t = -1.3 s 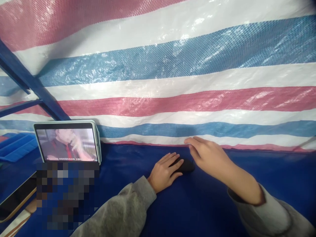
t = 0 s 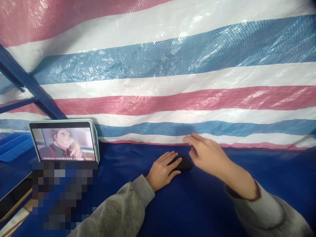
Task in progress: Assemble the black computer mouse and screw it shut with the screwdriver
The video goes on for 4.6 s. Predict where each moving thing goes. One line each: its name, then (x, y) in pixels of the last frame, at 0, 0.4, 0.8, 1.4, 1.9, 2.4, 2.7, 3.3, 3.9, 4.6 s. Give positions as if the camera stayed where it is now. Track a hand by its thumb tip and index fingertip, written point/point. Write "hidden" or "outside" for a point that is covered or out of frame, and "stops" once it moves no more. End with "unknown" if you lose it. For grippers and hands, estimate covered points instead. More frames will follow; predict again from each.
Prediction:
small screwdriver with clear and red handle: (191, 146) (191, 148) (192, 150) (193, 153) (189, 147) (190, 147) (191, 147) (191, 148) (195, 159) (184, 190)
left hand: (181, 172)/(183, 160) (181, 173)/(182, 160) (181, 172)/(183, 160) (181, 172)/(182, 160) (181, 173)/(183, 160) (178, 169)/(183, 159) (178, 169)/(184, 160) (178, 169)/(184, 160) (176, 171)/(182, 156) (174, 160)/(177, 157)
right hand: (193, 146)/(184, 142) (191, 145)/(184, 141) (192, 146)/(185, 143) (195, 145)/(187, 143) (194, 147)/(186, 146) (193, 145)/(186, 145) (193, 146)/(186, 144) (196, 147)/(186, 144) (197, 152)/(187, 149) (191, 178)/(183, 172)

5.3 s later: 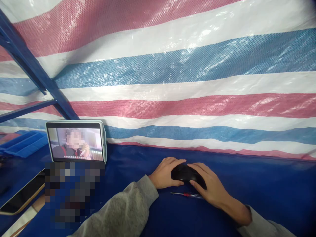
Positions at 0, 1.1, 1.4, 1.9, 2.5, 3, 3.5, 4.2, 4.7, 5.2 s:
black mouse top shell: (188, 174) (186, 163) (185, 161) (187, 161) (185, 156) stops
green and brown circuit board: hidden (185, 176) (185, 176) (186, 176) (189, 165) stops
left hand: (184, 186)/(186, 162) (174, 161)/(176, 154) (173, 161)/(175, 152) (182, 177)/(182, 170) (186, 168)/(186, 160) (185, 167)/(185, 157) (183, 166)/(187, 157) (183, 167)/(188, 158) (182, 166)/(188, 159) (184, 168)/(188, 158)
right hand: (191, 180)/(187, 166) (197, 167)/(194, 156) (197, 167)/(191, 159) (196, 167)/(191, 159) (194, 171)/(192, 159) (194, 168)/(193, 157) (195, 168)/(194, 157) (195, 169)/(194, 159) (196, 169)/(194, 159) (197, 167)/(194, 163)

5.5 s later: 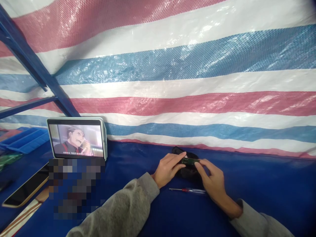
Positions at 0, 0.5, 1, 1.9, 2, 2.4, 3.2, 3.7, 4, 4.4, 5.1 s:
black mouse top shell: (185, 153) (185, 153) (185, 153) (185, 153) (185, 153) (185, 153) (185, 153) (185, 158) (189, 156) (188, 162) (188, 167)
green and brown circuit board: (189, 161) (189, 161) (189, 160) (188, 160) (189, 160) (190, 164) (186, 171) (186, 171) (186, 171) (187, 173) hidden
left hand: (185, 166)/(186, 154) (184, 165)/(186, 153) (184, 165)/(185, 154) (184, 165)/(186, 153) (184, 165)/(186, 153) (185, 167)/(188, 158) (184, 172)/(184, 167) (183, 172)/(183, 168) (183, 171)/(183, 165) (185, 169)/(183, 151) (187, 181)/(185, 151)
right hand: (197, 163)/(195, 165) (196, 164)/(196, 169) (196, 164)/(194, 158) (195, 164)/(194, 163) (196, 163)/(195, 170) (196, 164)/(197, 173) (202, 162)/(196, 165) (192, 163)/(189, 157) (195, 159)/(193, 154) (198, 158)/(193, 159) (192, 171)/(189, 157)

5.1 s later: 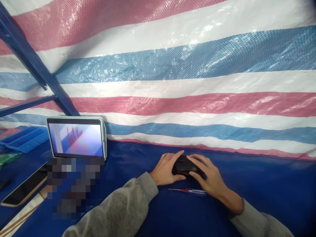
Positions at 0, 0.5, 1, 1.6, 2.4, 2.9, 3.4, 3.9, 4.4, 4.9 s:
small screwdriver with clear and red handle: (188, 191) (188, 191) (188, 191) (188, 191) (188, 191) (188, 191) (187, 191) (193, 161) (192, 154) (192, 153)
black mouse base: hidden hidden hidden hidden (185, 173) (187, 164) (186, 165) stops
left hand: (186, 181)/(185, 151) (184, 179)/(184, 152) (183, 179)/(184, 153) (184, 179)/(184, 154) (183, 177)/(185, 155) (184, 170)/(184, 156) (182, 168)/(187, 160) (177, 160)/(183, 159) (180, 161)/(180, 160) (178, 161)/(179, 161)
right hand: (192, 171)/(188, 157) (190, 174)/(184, 161) (190, 174)/(184, 162) (189, 174)/(184, 162) (192, 174)/(183, 160) (190, 162)/(185, 155) (203, 192)/(200, 185) (196, 160)/(198, 164) (199, 152)/(199, 154) (199, 150)/(200, 153)

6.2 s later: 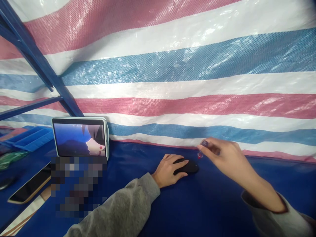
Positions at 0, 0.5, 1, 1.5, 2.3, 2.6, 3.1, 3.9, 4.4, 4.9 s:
small screwdriver with clear and red handle: (202, 151) (202, 153) (201, 156) (201, 156) (204, 155) (204, 154) (201, 155) (201, 155) (202, 157) (203, 155)
right hand: (200, 146)/(205, 153) (199, 149)/(203, 154) (202, 149)/(197, 148) (199, 148)/(199, 150) (202, 146)/(200, 147) (201, 147)/(201, 149) (201, 148)/(197, 146) (202, 148)/(198, 147) (198, 148)/(197, 148) (199, 146)/(200, 147)

